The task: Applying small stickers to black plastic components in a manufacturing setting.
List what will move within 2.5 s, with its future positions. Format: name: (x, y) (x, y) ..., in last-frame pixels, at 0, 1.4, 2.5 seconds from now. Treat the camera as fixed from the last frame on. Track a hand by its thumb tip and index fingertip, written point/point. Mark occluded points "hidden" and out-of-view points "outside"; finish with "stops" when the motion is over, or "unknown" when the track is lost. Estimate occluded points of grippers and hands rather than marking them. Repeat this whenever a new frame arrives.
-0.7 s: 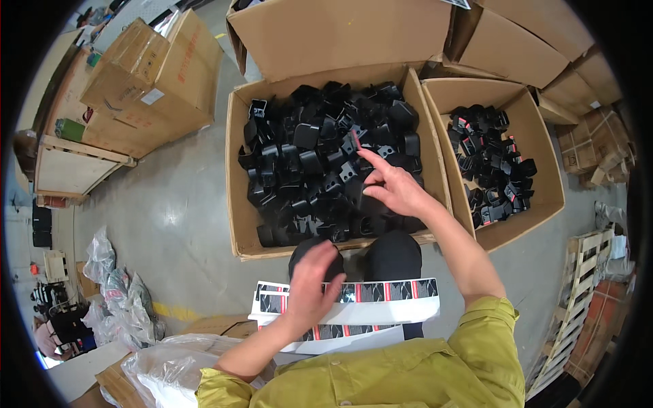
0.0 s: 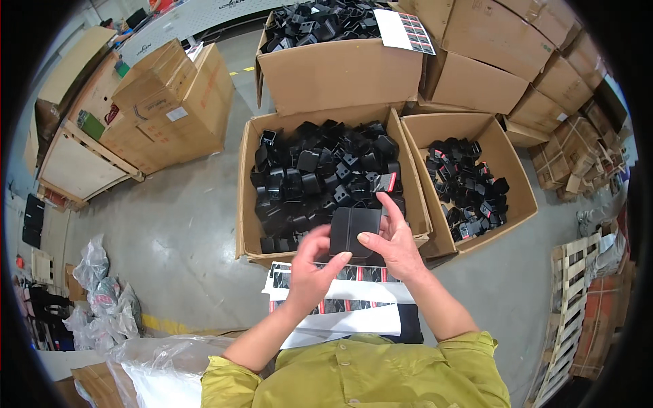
black plastic component: (355, 232) (340, 274) (337, 271)
small red and black sticker: (385, 183) (348, 267) (346, 263)
left hand: (341, 252)/(330, 240) (329, 267)/(343, 263) (325, 263)/(338, 263)
right hand: (362, 239)/(382, 194) (359, 275)/(361, 275) (353, 270)/(358, 272)

